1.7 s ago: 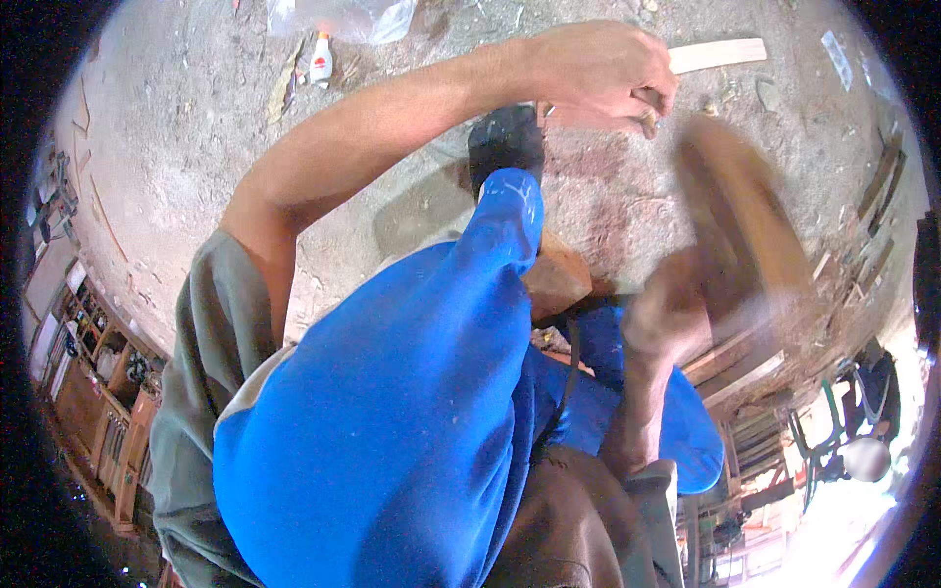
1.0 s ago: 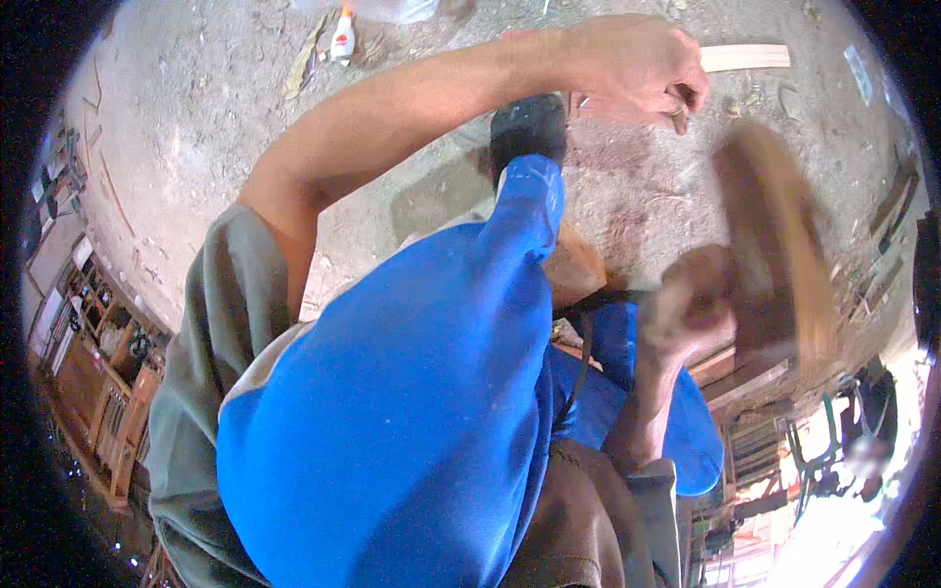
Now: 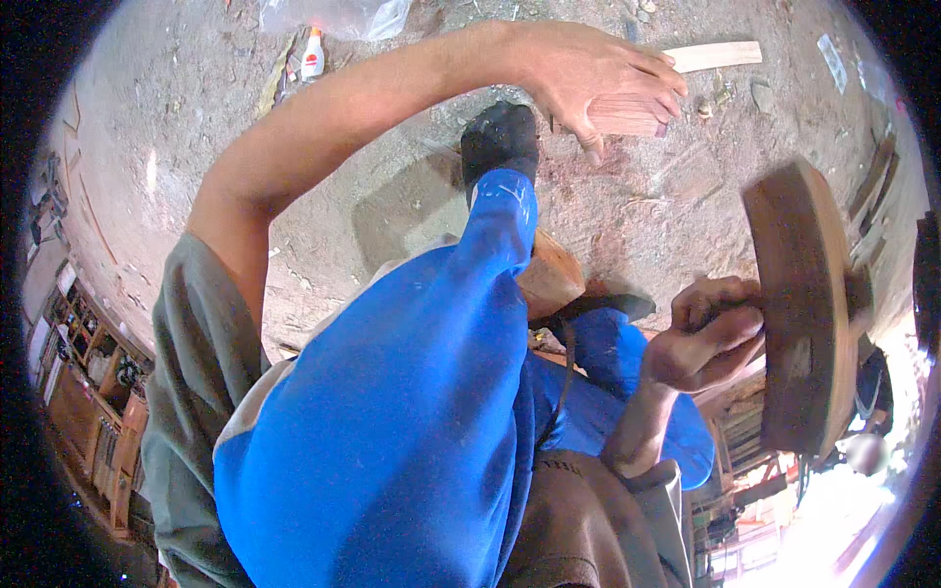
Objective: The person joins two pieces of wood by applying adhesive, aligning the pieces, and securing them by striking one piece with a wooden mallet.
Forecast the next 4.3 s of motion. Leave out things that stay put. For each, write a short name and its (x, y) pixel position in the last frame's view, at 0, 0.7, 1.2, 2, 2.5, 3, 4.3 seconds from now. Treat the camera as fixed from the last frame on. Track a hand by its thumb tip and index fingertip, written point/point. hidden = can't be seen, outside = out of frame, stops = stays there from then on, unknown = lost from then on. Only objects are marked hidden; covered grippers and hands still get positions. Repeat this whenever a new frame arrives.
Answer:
wooden mallet: (801, 306) (713, 198) (684, 226) (680, 215) (684, 203) (703, 232) (698, 224)
small wooden board with nails: (623, 113) (625, 114) (607, 100) (576, 96) (606, 88) (575, 93) (584, 127)
left hand: (608, 134)/(678, 110) (594, 126)/(671, 101) (590, 127)/(646, 82) (612, 90)/(593, 63) (638, 82)/(610, 55) (606, 90)/(603, 72) (617, 104)/(598, 72)
right hand: (715, 290)/(718, 280) (681, 244)/(668, 255) (648, 255)/(641, 257) (640, 237)/(641, 239) (655, 227)/(651, 227) (648, 249)/(663, 252) (621, 129)/(642, 113)

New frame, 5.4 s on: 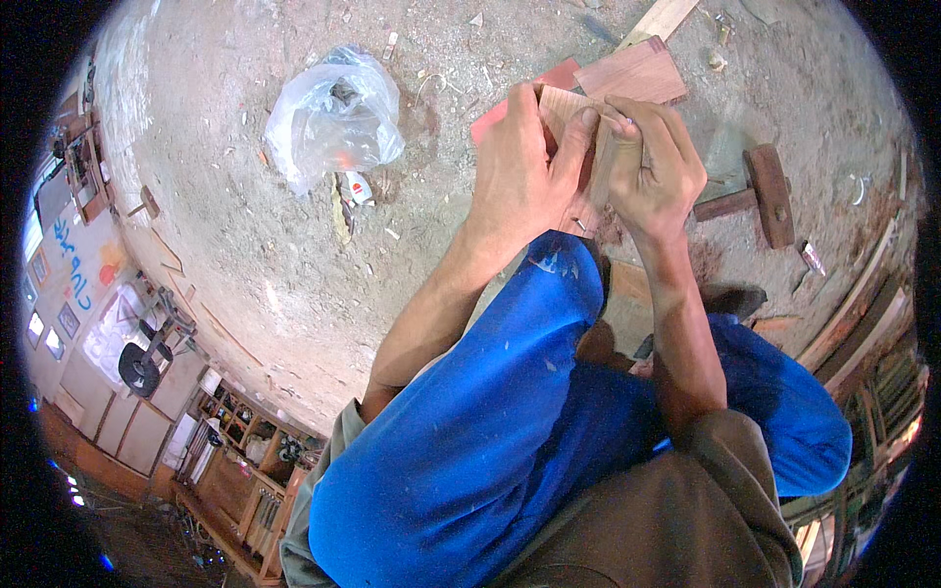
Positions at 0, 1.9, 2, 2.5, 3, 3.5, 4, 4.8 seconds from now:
plain reddish wooden block: (632, 76) (607, 92) stops
left hand: (588, 118)/(555, 109) (592, 109)/(578, 67) (597, 115)/(583, 71) (596, 116)/(584, 73) (589, 111)/(576, 78) (586, 111)/(571, 78) (587, 107)/(567, 66) (587, 103)/(570, 64)
right hand: (618, 114)/(619, 100) (628, 140)/(641, 112) (629, 140)/(640, 112) (624, 144)/(639, 115) (634, 150)/(643, 121) (634, 149)/(642, 120) (632, 148)/(638, 117) (640, 156)/(638, 113)

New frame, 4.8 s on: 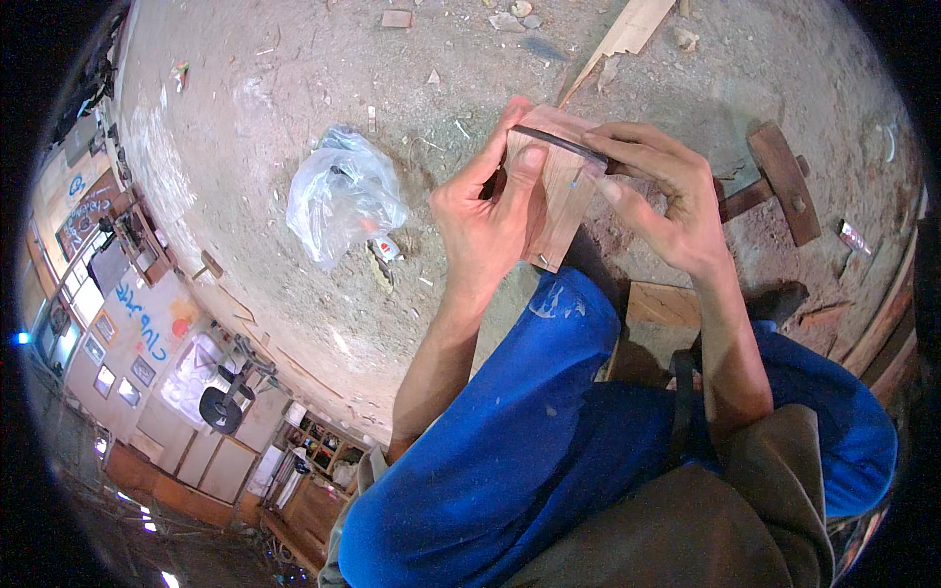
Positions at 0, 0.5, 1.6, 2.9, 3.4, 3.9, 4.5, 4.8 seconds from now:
wooden mallet: (782, 182) (782, 182) (782, 182) (782, 182) (785, 164) (730, 236) (677, 211) (662, 219)
left hand: (537, 150)/(516, 108) (542, 149)/(519, 109) (542, 144)/(529, 111) (568, 157)/(583, 145) (582, 162)/(583, 152) (590, 159)/(588, 153) (581, 151)/(585, 143) (574, 152)/(578, 137)
right hand: (608, 190)/(596, 142) (597, 176)/(595, 142) (601, 165)/(597, 138) (642, 170)/(650, 146) (748, 176)/(753, 178) (720, 289)/(720, 269) (694, 295)/(693, 266) (668, 298)/(675, 276)

